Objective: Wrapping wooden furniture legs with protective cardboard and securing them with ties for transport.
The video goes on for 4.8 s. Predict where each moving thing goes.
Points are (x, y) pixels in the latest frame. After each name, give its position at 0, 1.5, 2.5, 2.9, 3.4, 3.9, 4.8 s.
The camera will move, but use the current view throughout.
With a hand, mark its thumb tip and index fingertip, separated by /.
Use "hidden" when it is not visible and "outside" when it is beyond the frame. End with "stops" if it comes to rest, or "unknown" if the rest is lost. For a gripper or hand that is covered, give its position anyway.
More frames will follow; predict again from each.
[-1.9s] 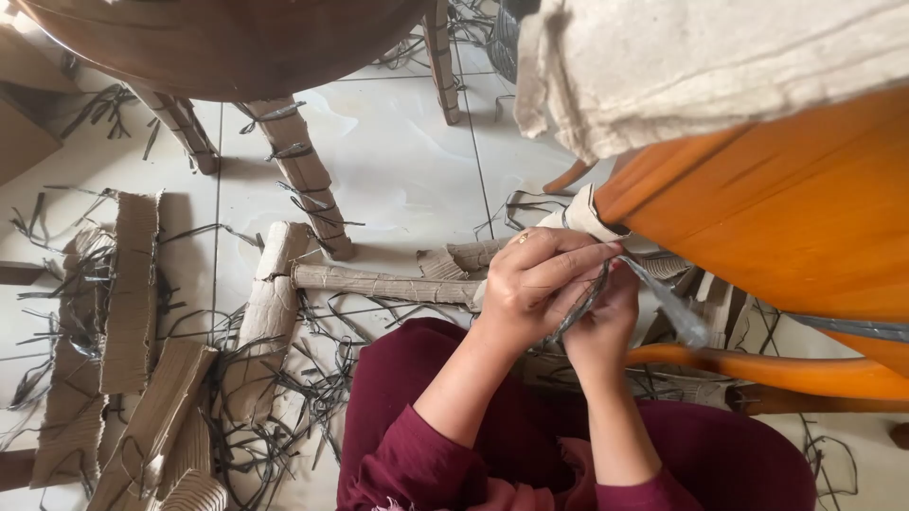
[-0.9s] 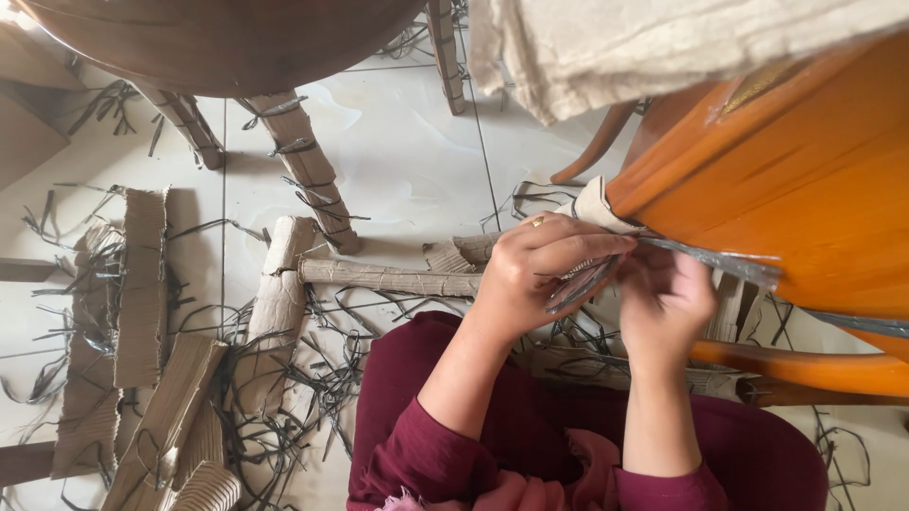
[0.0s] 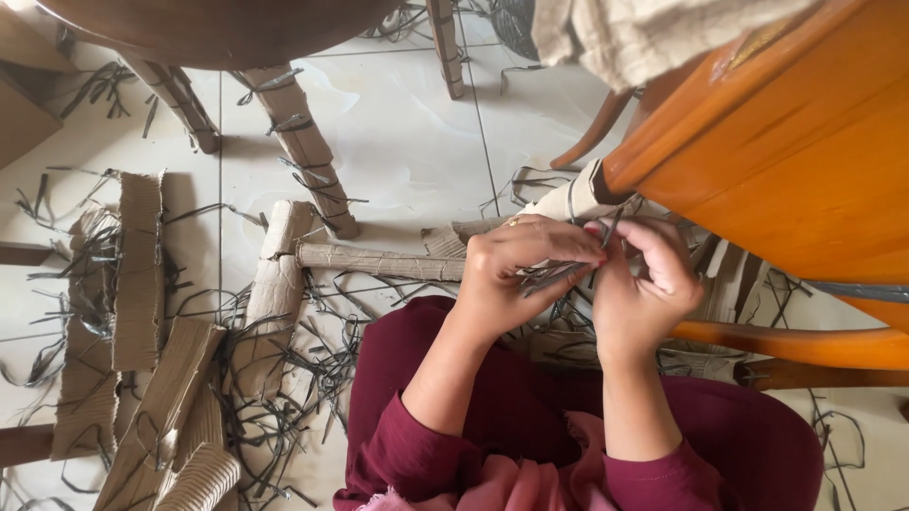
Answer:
gray plastic tie: (605, 238) (606, 238) (592, 218) (589, 215) (594, 204) (617, 224) (592, 257)
left hand: (599, 262)/(598, 261) (591, 258)/(584, 258) (567, 244)/(540, 243) (560, 217)/(528, 196) (594, 222)/(607, 228) (607, 229)/(585, 235) (596, 234)/(596, 230)
right hand: (603, 220)/(598, 222) (624, 254)/(639, 245) (637, 203)/(638, 199) (623, 200)/(619, 200) (626, 200)/(613, 203) (625, 308)/(635, 300) (625, 242)/(589, 216)

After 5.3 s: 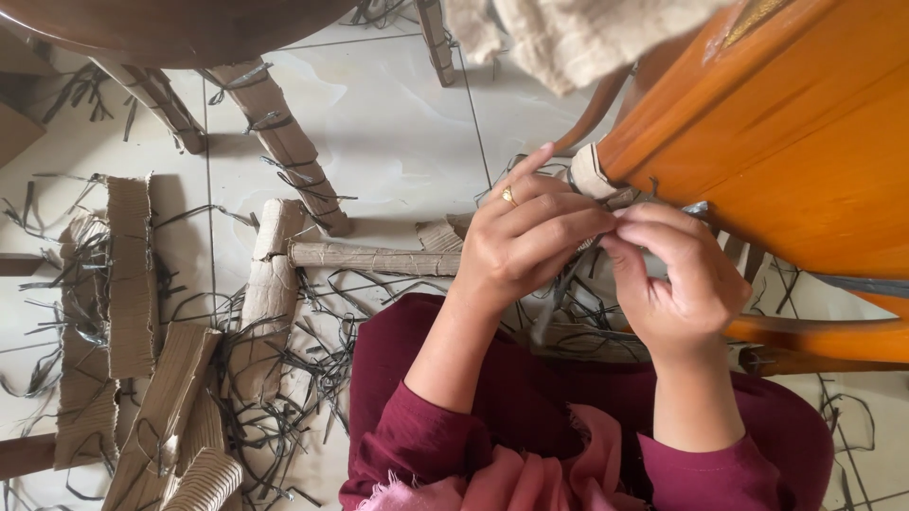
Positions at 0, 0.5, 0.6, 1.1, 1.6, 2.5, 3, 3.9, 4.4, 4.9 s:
gray plastic tie: (614, 216) (616, 195) (604, 198) (608, 198) (587, 213) (596, 204) stops
gray plastic tie: hidden hidden hidden hidden hidden hidden (539, 322) (573, 304) (612, 239) hidden
left hand: (600, 222)/(610, 218) (587, 219)/(559, 204) (584, 207)/(552, 210) (583, 216)/(554, 220) (545, 203)/(515, 244) (544, 346)/(529, 326) (537, 329)/(523, 313) (530, 343)/(534, 326) (540, 223)/(530, 179) (545, 230)/(537, 223)
right hand: (603, 221)/(629, 222) (608, 206)/(614, 204) (603, 208)/(602, 207) (601, 225)/(588, 228) (610, 217)/(614, 215) (562, 339)/(559, 334) (536, 330)/(543, 305) (586, 299)/(582, 296) (618, 241)/(613, 243) (592, 224)/(582, 205)

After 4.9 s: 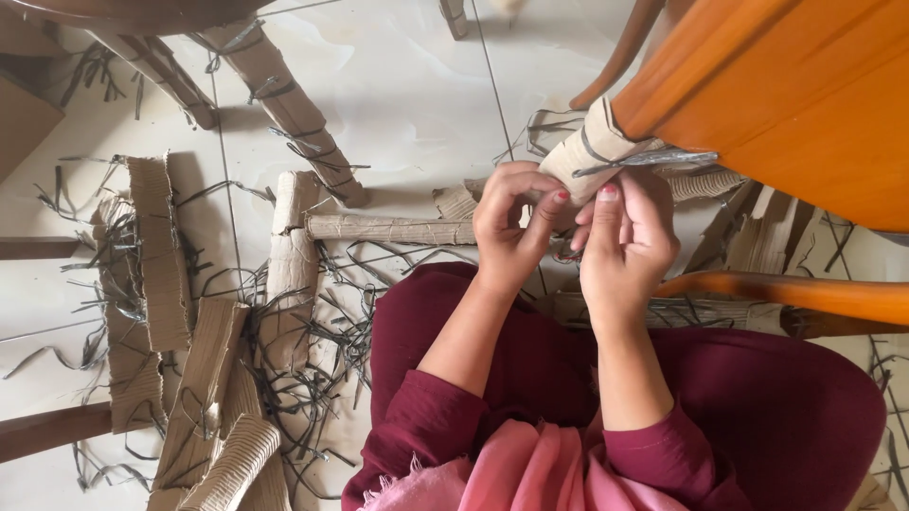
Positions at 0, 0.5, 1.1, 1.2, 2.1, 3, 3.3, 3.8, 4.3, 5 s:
gray plastic tie: hidden hidden hidden hidden (539, 140) (589, 238) (616, 217) (616, 215) (586, 239) (596, 233)
left hand: (564, 191)/(554, 184) (566, 187)/(547, 171) (579, 190)/(577, 182) (581, 191)/(577, 179) (549, 166)/(544, 159) (577, 200)/(584, 199) (581, 199)/(577, 198) (597, 227)/(601, 199) (598, 227)/(605, 203) (597, 219)/(606, 225)
right hand: (617, 182)/(605, 161) (599, 176)/(611, 138) (595, 174)/(607, 151) (597, 166)/(608, 159) (582, 183)/(569, 186) (600, 173)/(631, 160) (612, 244)/(622, 233) (588, 268)/(590, 260) (606, 226)/(611, 211) (606, 206)/(598, 202)

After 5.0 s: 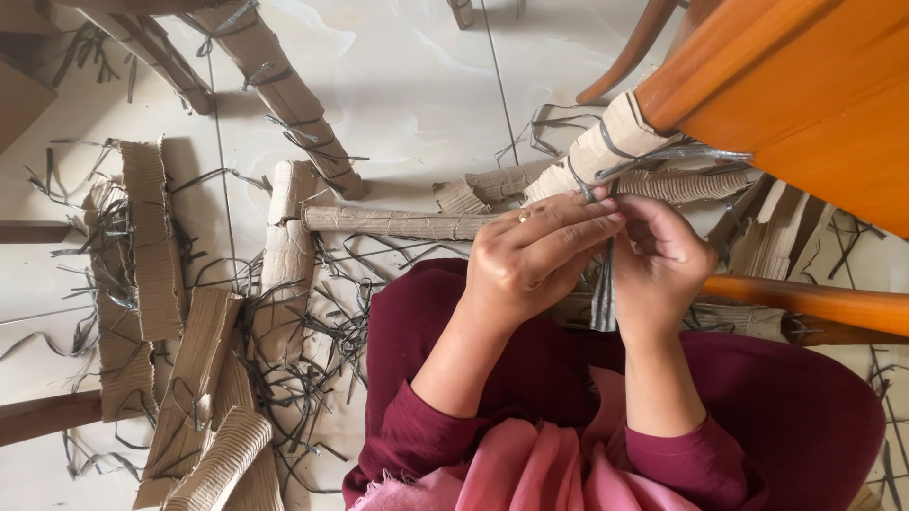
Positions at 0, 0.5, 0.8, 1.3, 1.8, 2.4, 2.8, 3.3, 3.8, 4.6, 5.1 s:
gray plastic tie: (605, 234) (596, 210) (596, 204) (598, 209) (589, 209) (576, 189) (584, 187) (593, 231) (610, 225) (580, 218) (580, 215)
left hand: (607, 221)/(617, 227) (598, 240)/(613, 245) (600, 237)/(612, 243) (603, 236)/(605, 244) (541, 199)/(541, 208) (518, 163)/(519, 174) (545, 195)/(544, 185) (559, 234)/(579, 239) (582, 240)/(608, 227) (571, 211)/(576, 201) (578, 223)/(577, 191)
right hand: (614, 207)/(606, 203) (628, 216)/(612, 182) (630, 219)/(626, 183) (623, 212)/(640, 172) (686, 222)/(636, 220) (631, 182)/(621, 189) (653, 162)/(648, 155) (607, 236)/(613, 229) (588, 273)/(605, 269) (589, 213)/(602, 217) (611, 200)/(593, 200)

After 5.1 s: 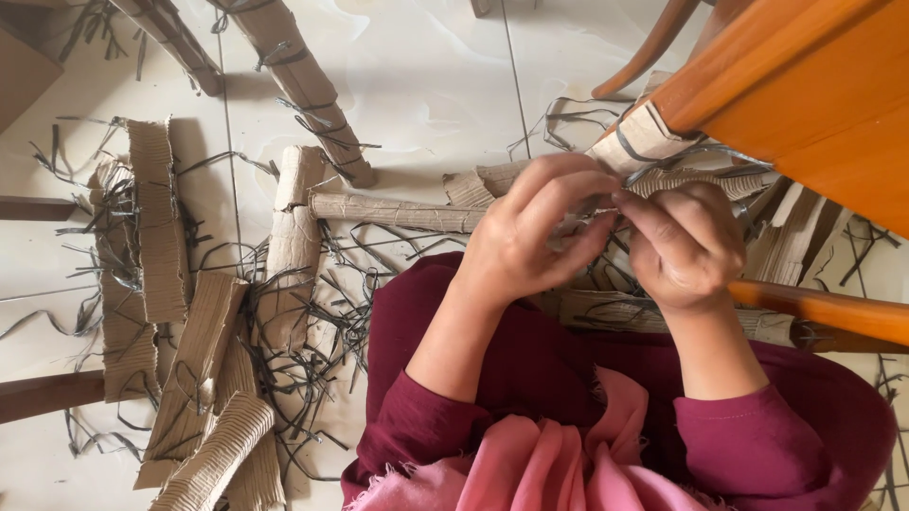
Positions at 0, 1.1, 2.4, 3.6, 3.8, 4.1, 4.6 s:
gray plastic tie: (608, 209) (603, 191) (606, 184) stops
red plastic tie: (589, 249) (589, 249) (589, 249) (621, 264) (628, 258) (646, 291) (654, 214)
left hand: (606, 217)/(609, 183) (601, 214)/(597, 204) (549, 292)/(532, 268) (595, 266)/(597, 258) (595, 276)/(597, 269) (575, 295)/(572, 293) (537, 200)/(531, 196)
right hand: (638, 194)/(620, 193) (612, 200)/(610, 205) (620, 256)/(620, 248) (656, 288)/(645, 269) (660, 286)/(659, 242) (650, 263)/(647, 258) (661, 229)/(646, 260)

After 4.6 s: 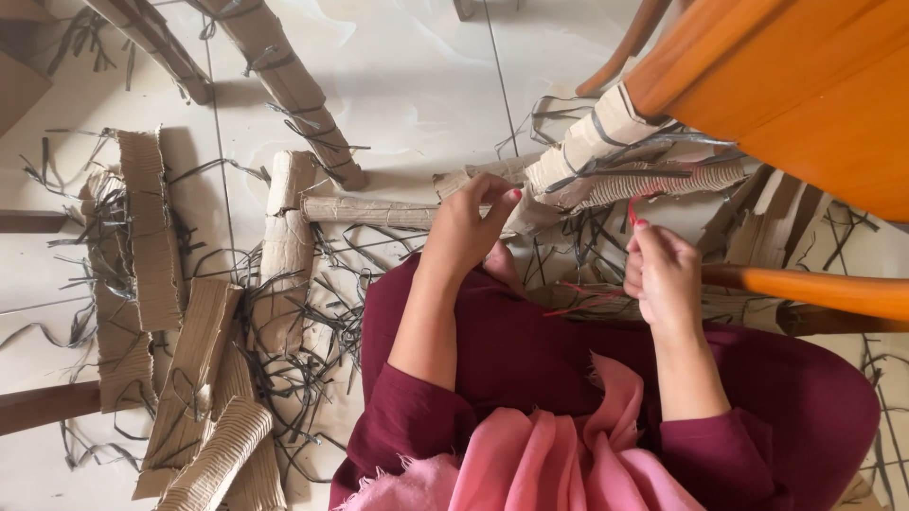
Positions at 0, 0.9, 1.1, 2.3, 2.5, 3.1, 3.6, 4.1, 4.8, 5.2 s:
red plastic tie: (635, 206) (537, 133) (515, 137) (532, 180) (499, 237) (591, 204) (604, 209) (561, 249) (576, 216) (576, 206)
left hand: (519, 196)/(514, 193) (560, 166)/(565, 152) (553, 150)/(568, 164) (513, 180)/(526, 192) (526, 203)/(536, 214) (582, 220)/(589, 215) (584, 207)/(597, 208) (564, 207)/(581, 212) (572, 225)/(581, 242) (572, 228)/(577, 246)
right hand: (643, 221)/(630, 252) (541, 193)/(573, 199) (530, 175)/(568, 196) (556, 160)/(566, 172) (552, 161)/(572, 168) (614, 197)/(600, 191) (561, 257)/(562, 252) (601, 208)/(592, 209) (595, 214)/(576, 191) (600, 204)/(592, 200)

